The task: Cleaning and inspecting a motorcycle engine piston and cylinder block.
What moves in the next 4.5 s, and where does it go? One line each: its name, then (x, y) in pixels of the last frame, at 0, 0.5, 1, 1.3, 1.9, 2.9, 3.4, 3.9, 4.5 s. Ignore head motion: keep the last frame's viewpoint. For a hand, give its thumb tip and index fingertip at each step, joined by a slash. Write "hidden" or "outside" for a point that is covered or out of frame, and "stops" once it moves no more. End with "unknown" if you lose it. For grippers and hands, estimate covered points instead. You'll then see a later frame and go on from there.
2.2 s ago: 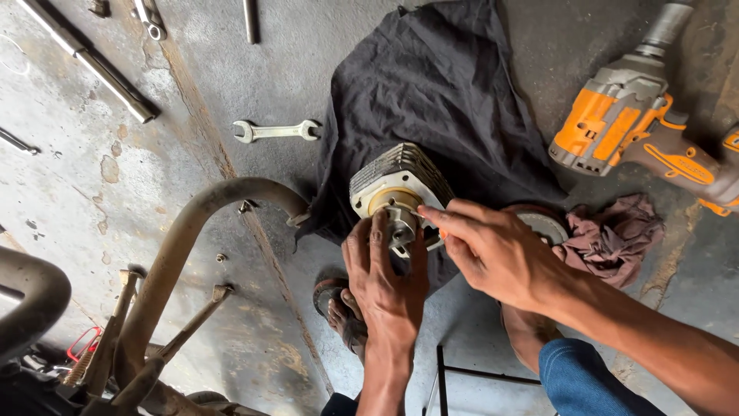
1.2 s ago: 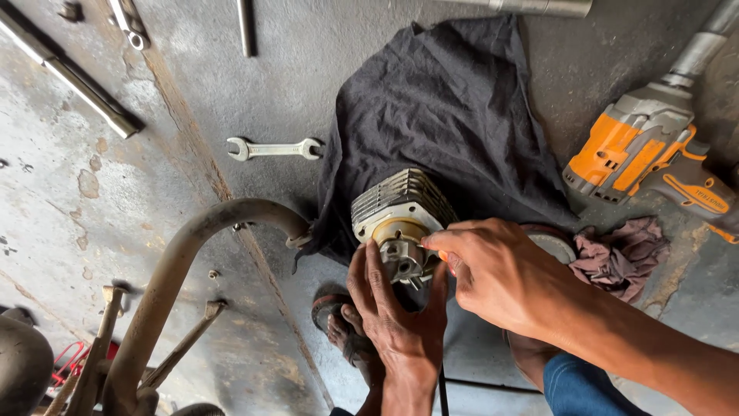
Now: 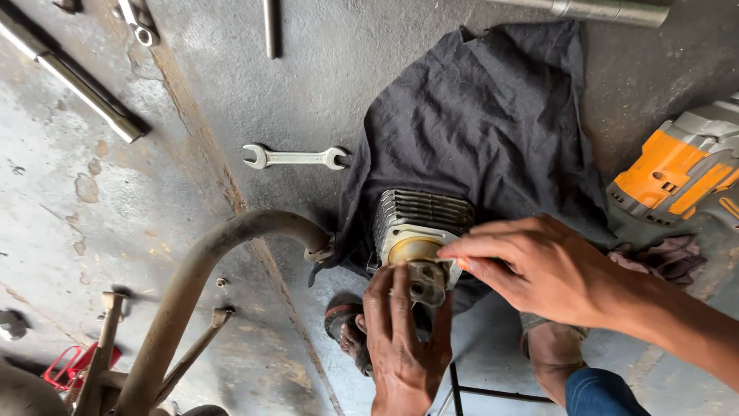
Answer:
finned cylinder block with piston: (423, 237) (425, 235) (425, 239) (428, 239) (424, 239) (432, 242) (433, 239) (430, 241) (432, 256)
small thin screwdriver: (446, 260) (450, 266) (453, 266) (454, 268) (460, 260) (469, 258) (454, 269) (453, 278) (453, 287)
left hand: (441, 296)/(404, 258) (446, 278)/(396, 250) (445, 277)/(393, 253) (447, 276)/(397, 256) (445, 278)/(394, 255) (403, 254)/(391, 228) (404, 255)/(386, 227) (399, 257)/(389, 227) (377, 249)/(386, 223)
right hand: (468, 263)/(443, 250) (470, 268)/(448, 260) (476, 261)/(453, 267) (477, 268)/(466, 272) (472, 267)/(443, 256) (470, 271)/(458, 267) (477, 271)/(471, 275) (477, 273)/(477, 280) (468, 299)/(453, 287)

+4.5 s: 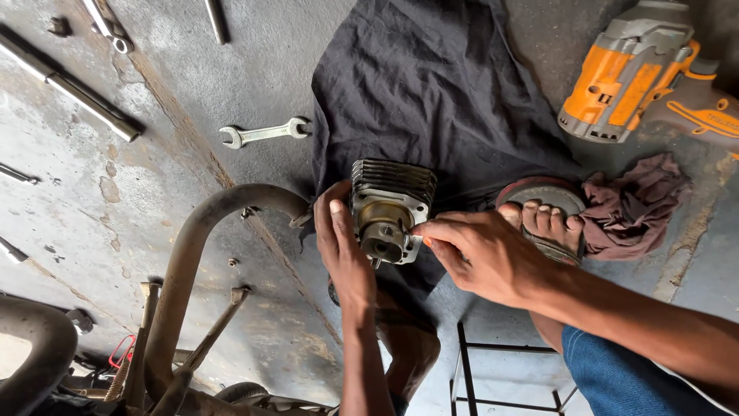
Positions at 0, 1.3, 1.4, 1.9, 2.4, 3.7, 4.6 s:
small thin screwdriver: (418, 237) (418, 233) (419, 229) (412, 218) (420, 201) (421, 204) (420, 208)
left hand: (331, 203)/(347, 184) (337, 206)/(344, 181) (336, 208)/(345, 184) (332, 219)/(343, 192) (327, 222)/(343, 193) (427, 243)/(346, 206) (414, 236)/(345, 208)
right hand: (433, 246)/(420, 237) (429, 237)/(421, 232) (432, 229)/(423, 226) (427, 219)/(416, 220) stops

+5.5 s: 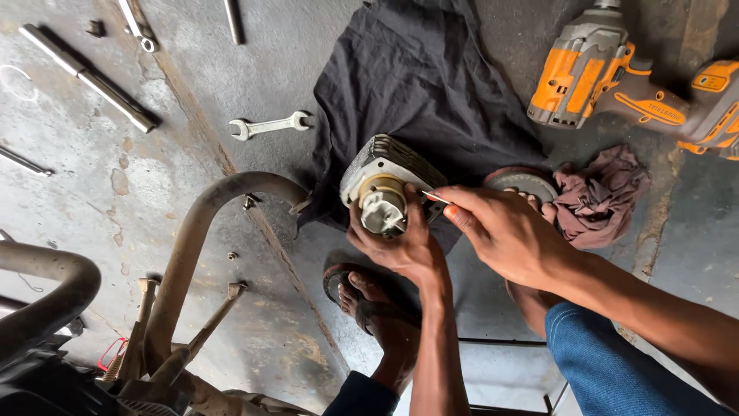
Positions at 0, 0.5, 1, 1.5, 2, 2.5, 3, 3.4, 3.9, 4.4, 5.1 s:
finned cylinder block with piston: (387, 185) (398, 182) (399, 182) (400, 183) (395, 182) (386, 186) (386, 199) (388, 200) (380, 205) (383, 194) (389, 194)
small thin screwdriver: (436, 198) (424, 203) (415, 199) hidden hidden hidden (393, 192) (404, 201) (419, 212) (405, 204) (410, 210)
left hand: (410, 191)/(357, 199) (426, 221)/(358, 194) (423, 229)/(377, 196) (419, 230)/(379, 194) (418, 236)/(379, 194) (419, 244)/(384, 211) (438, 236)/(370, 215) (420, 205)/(363, 200) (391, 260)/(370, 200) (408, 234)/(362, 187) (414, 217)/(368, 188)
right hand: (449, 210)/(437, 193) (438, 217)/(426, 196) (436, 222)/(418, 192) (441, 243)/(426, 195) (424, 241)/(416, 187) (427, 236)/(416, 188) (413, 189)/(396, 180) (393, 187)/(382, 184) (417, 213)/(410, 206) (418, 201)/(419, 200) (421, 210)/(407, 212)

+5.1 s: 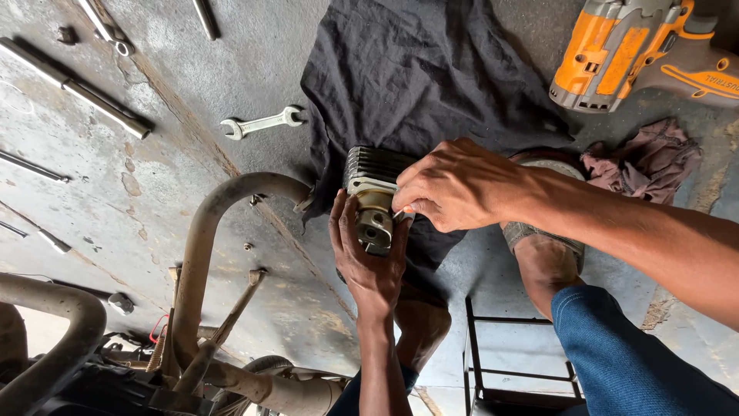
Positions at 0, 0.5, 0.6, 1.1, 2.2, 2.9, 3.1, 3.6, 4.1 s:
small thin screwdriver: (402, 211) (399, 214) (399, 214) (397, 212) hidden hidden hidden hidden (400, 195)
left hand: (406, 220)/(352, 195) (406, 220)/(353, 197) (405, 220)/(351, 196) (317, 220)/(326, 201) (314, 211)/(337, 197) (315, 211)/(341, 202) (314, 213)/(340, 210) (324, 206)/(330, 207) (260, 142)/(248, 135)
right hand: (413, 211)/(399, 213) (418, 210)/(398, 214) (421, 211)/(397, 214) (421, 209)/(399, 209) (432, 213)/(398, 208) (426, 219)/(406, 218) (421, 222)/(408, 222) (414, 226)/(407, 224) (411, 208)/(407, 198)

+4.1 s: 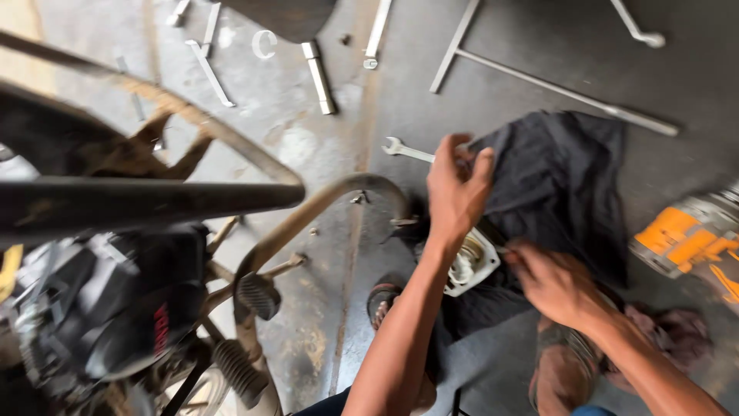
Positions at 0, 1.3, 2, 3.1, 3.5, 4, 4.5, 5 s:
small thin screwdriver: (503, 248) hidden hidden hidden hidden hidden (552, 256) (535, 247)
tubular steel socket wrench: (319, 79) (582, 140) (645, 315) (688, 358) (647, 404) (457, 378) (467, 276) (481, 255)
crumpled pink rag: (667, 337) (667, 337) (664, 340) (688, 397) (667, 377) (702, 340) stops
left hand: (480, 148)/(464, 140) (514, 198)/(523, 183) (603, 288)/(628, 305) (686, 340)/(698, 335) (625, 415)/(638, 383) (444, 364)/(446, 355) (448, 273)/(440, 282) (462, 262)/(448, 273)
right hand: (507, 261)/(505, 255) (645, 266)/(649, 262) (685, 368)/(694, 359) (691, 381)/(693, 366) (663, 362)/(659, 372) (696, 360)/outside (568, 272)/(561, 266) (546, 266)/(542, 259)

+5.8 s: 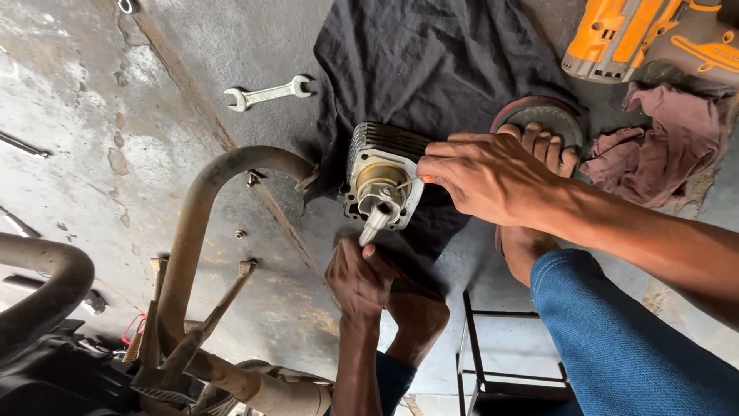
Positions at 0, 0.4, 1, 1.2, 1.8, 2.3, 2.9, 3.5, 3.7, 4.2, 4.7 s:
finned cylinder block with piston: (385, 176) (385, 176) (385, 176) (385, 176) (385, 176) (385, 176) (385, 176) (394, 167) (398, 170) (391, 166) (389, 154)
small thin screwdriver: (411, 181) (410, 180) (419, 193) (415, 194) (404, 200) (413, 200) (416, 191) (416, 189) (418, 193) hidden hidden
tubular steel socket wrench: (372, 229) (369, 222) (365, 226) (364, 224) (368, 223) (377, 225) (374, 222) (360, 189) (364, 192) (360, 187) (356, 188)
left hand: (363, 238)/(364, 251) (362, 239)/(362, 251) (357, 239)/(360, 254) (356, 238)/(360, 253) (360, 242)/(363, 249) (370, 240)/(364, 244) (365, 239)/(362, 241) (383, 200)/(375, 194) (386, 199)/(378, 194) (382, 203)/(367, 186) (379, 206)/(374, 197)
right hand: (439, 178)/(429, 174) (439, 171)/(430, 177) (459, 201)/(435, 192) (439, 206)/(432, 195) (423, 223)/(411, 212) (429, 217)/(415, 219) (446, 212)/(430, 197) (446, 219)/(433, 197) (450, 221)/(433, 194) (435, 203)/(436, 197) (402, 205)/(402, 204)

